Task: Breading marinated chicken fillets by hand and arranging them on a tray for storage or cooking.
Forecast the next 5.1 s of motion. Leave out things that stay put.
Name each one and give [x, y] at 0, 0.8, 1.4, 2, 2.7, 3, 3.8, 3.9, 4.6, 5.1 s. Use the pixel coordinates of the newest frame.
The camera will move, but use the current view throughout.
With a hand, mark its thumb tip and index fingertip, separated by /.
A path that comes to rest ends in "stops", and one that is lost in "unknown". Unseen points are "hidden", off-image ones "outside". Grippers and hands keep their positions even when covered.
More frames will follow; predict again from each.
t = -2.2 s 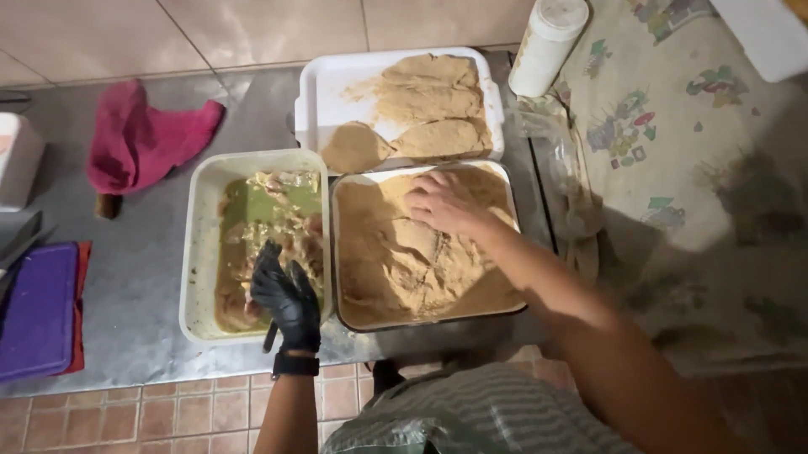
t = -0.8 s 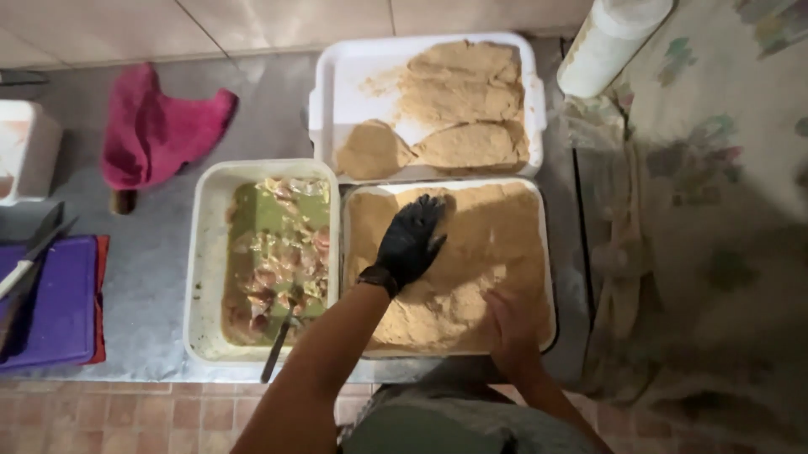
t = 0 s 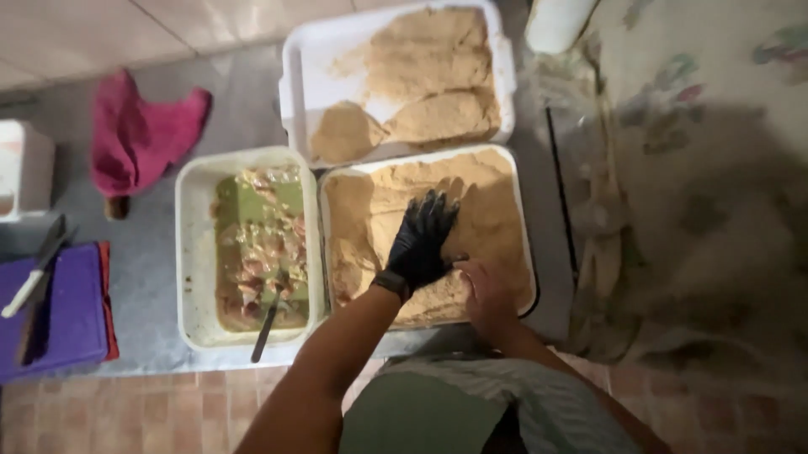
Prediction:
breaded chicken fillet: [423, 240] [412, 240] [419, 230] [427, 243] [423, 223] [434, 224] [426, 234] [427, 234] [410, 239] [403, 239]
left hand: [463, 264]/[458, 207] [292, 259]/[251, 243] [300, 262]/[262, 242] [359, 233]/[348, 201] [433, 223]/[437, 181] [475, 247]/[482, 203] [449, 264]/[450, 207] [452, 263]/[452, 206] [295, 236]/[260, 215] [287, 254]/[251, 238]
right hand: [463, 278]/[457, 261] [408, 231]/[403, 209] [452, 258]/[453, 238] [401, 223]/[401, 213] [468, 292]/[468, 284] [462, 297]/[460, 283] [458, 289]/[461, 283] [457, 287]/[461, 276] [415, 233]/[421, 214] [411, 252]/[407, 234]

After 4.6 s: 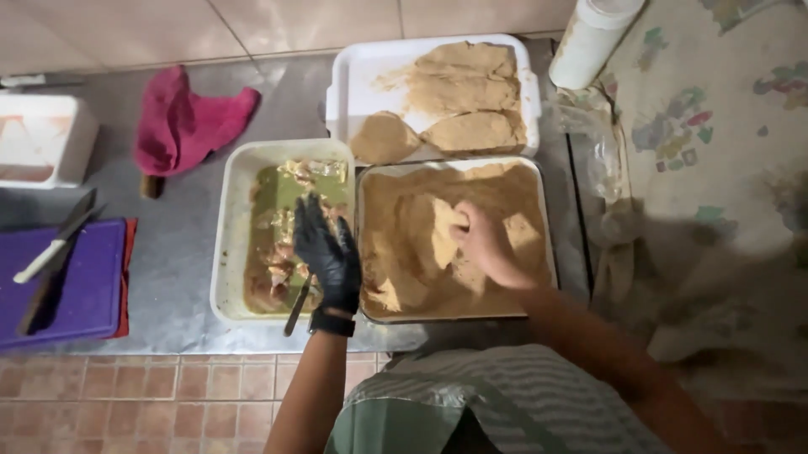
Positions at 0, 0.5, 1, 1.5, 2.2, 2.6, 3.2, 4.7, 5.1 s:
breaded chicken fillet: [446, 233] [445, 228] [445, 228] [434, 239] [449, 215] [455, 221] [455, 227] [437, 227] [450, 229]
left hand: [342, 218]/[315, 194] [328, 238]/[296, 219] [338, 236]/[302, 216] [382, 224]/[372, 199] [458, 230]/[461, 190] [481, 256]/[489, 209] [467, 253]/[471, 208] [415, 203]/[403, 179] [333, 242]/[310, 222]
right hand: [447, 231]/[453, 215] [440, 250]/[437, 233] [468, 284]/[471, 239] [424, 231]/[419, 225] [485, 300]/[481, 286] [486, 291]/[484, 289] [475, 295]/[477, 288] [453, 232]/[450, 221] [418, 210]/[411, 206]

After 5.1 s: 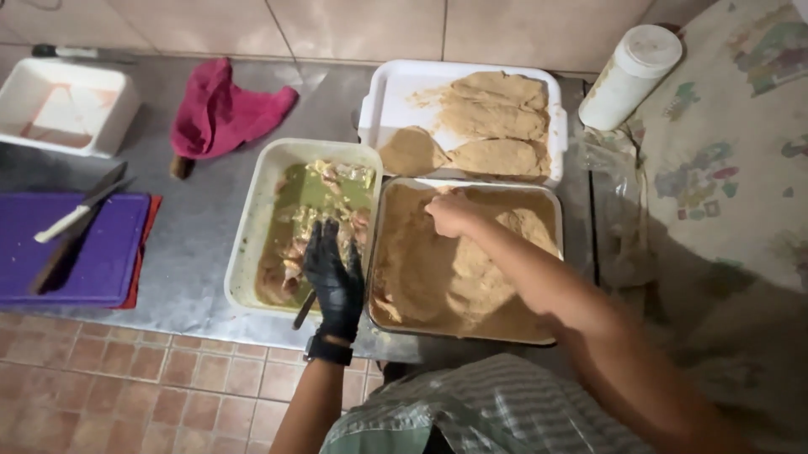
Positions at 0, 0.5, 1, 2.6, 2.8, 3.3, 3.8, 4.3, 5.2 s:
breaded chicken fillet: [465, 246] [454, 266] [481, 230] [410, 94] [414, 99] stops
breaded chicken fillet: hidden hidden hidden hidden hidden hidden [410, 283] [408, 280] [462, 260]
left hand: [353, 243]/[335, 220] [340, 254]/[321, 235] [336, 254]/[318, 234] [343, 275]/[321, 247] [336, 262]/[322, 237] [335, 255]/[316, 237] [335, 254]/[317, 238] [334, 254]/[313, 239] [436, 282]/[441, 262]
right hand: [436, 224]/[430, 219] [460, 257]/[464, 252] [488, 221]/[480, 204] [423, 115]/[423, 104] [406, 216]/[407, 212] [402, 301]/[403, 283] [401, 286]/[406, 257] [400, 289]/[408, 274] [473, 250]/[489, 226]

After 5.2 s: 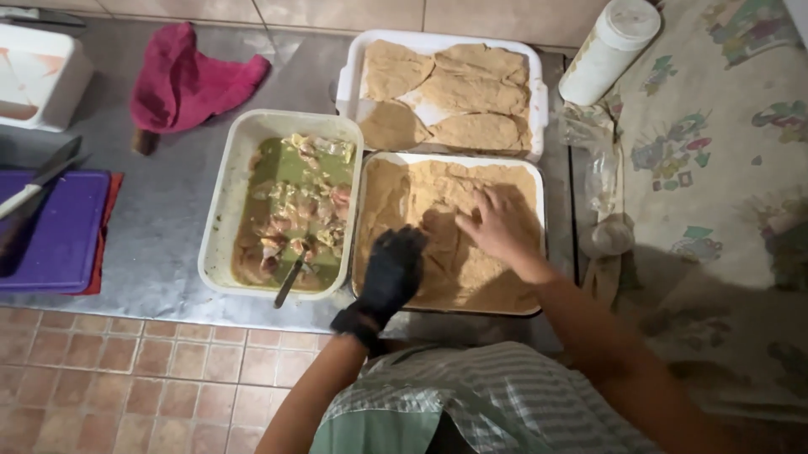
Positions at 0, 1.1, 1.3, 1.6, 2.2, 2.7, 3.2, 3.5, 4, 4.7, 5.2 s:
breaded chicken fillet: [444, 233] [454, 220] [459, 216] [467, 221] [463, 232] [441, 237] [438, 226] [438, 226] [468, 220] [497, 202] [498, 217]
left hand: [419, 255]/[425, 235] [478, 216]/[485, 188] [490, 228]/[497, 194] [488, 237]/[499, 196] [485, 253]/[497, 207] [389, 207]/[381, 180] [369, 209]/[354, 185] [365, 215]/[349, 193] [445, 201]/[452, 176] [526, 205]/[530, 191] [528, 229]/[530, 199]
right hand: [456, 224]/[471, 199] [496, 262]/[493, 246] [502, 289]/[500, 275] [492, 292]/[494, 281] [491, 254]/[491, 250] [439, 233]/[435, 214] [436, 269]/[435, 255] [390, 290]/[383, 259] [471, 217]/[460, 190] [519, 280]/[514, 264] [507, 289]/[505, 275]

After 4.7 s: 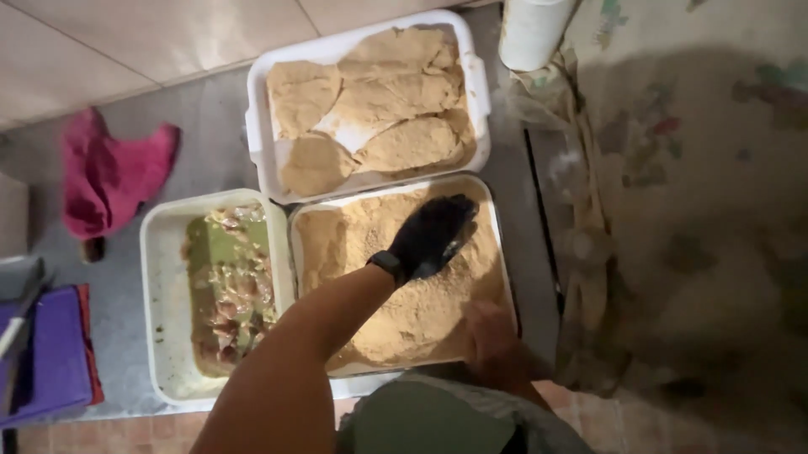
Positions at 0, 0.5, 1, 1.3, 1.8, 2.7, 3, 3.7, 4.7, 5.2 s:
breaded chicken fillet: [423, 250] [434, 260] [440, 269] [422, 270] [430, 262] [413, 283] [396, 274] [405, 266] [403, 262] [412, 261]
left hand: [471, 229]/[475, 208] [483, 251]/[479, 214] [489, 283]/[490, 226] [463, 235]/[455, 199] [336, 261]/[307, 237] [321, 275]/[317, 257] [406, 240]/[402, 216] [440, 265]/[440, 223] [429, 272]/[444, 233] [460, 277]/[468, 221]
right hand: [470, 329]/[465, 307] [465, 334]/[462, 315] [462, 323]/[466, 308] [467, 264]/[466, 253] [420, 251]/[420, 232] [405, 261]/[409, 266] [427, 274]/[423, 255] [452, 319]/[450, 310] [447, 332]/[449, 315] [442, 326]/[446, 310]

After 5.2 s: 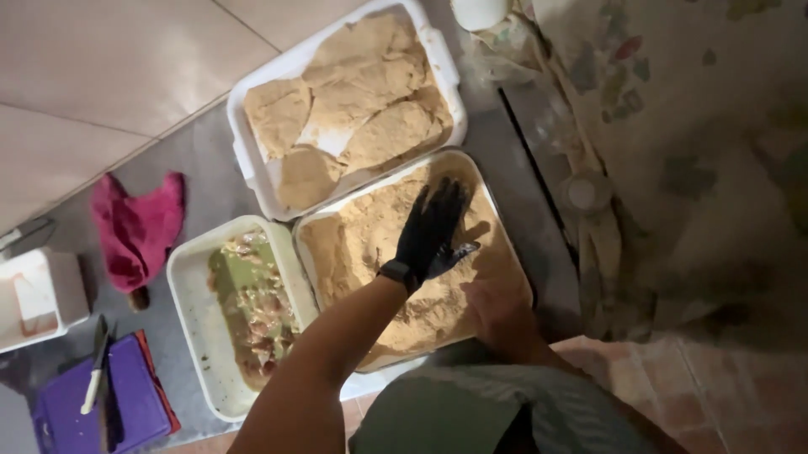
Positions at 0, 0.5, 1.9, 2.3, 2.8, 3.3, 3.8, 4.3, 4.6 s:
dark-handled fork: [281, 376] [281, 376] [281, 376] [281, 356] [231, 374] [242, 336] [187, 402] [237, 372] [248, 362]
raw marinated chicken piece: hidden hidden [247, 368] [247, 368] [247, 368] [260, 335] [203, 392] [247, 355] [262, 354]
left hand: [473, 249]/[467, 190] [459, 249]/[442, 204] [302, 311]/[311, 283] [307, 350]/[289, 357] [229, 378]/[235, 377] [235, 340]/[239, 336] [190, 423]/[187, 404] [230, 380]/[238, 385] [243, 375]/[248, 362]
right hand: [463, 300]/[464, 283] [467, 293]/[468, 274] [430, 206]/[423, 177] [422, 232]/[431, 205] [416, 256]/[417, 230] [435, 260]/[431, 251] [427, 272]/[426, 253] [423, 279]/[422, 258] [425, 286]/[424, 259]

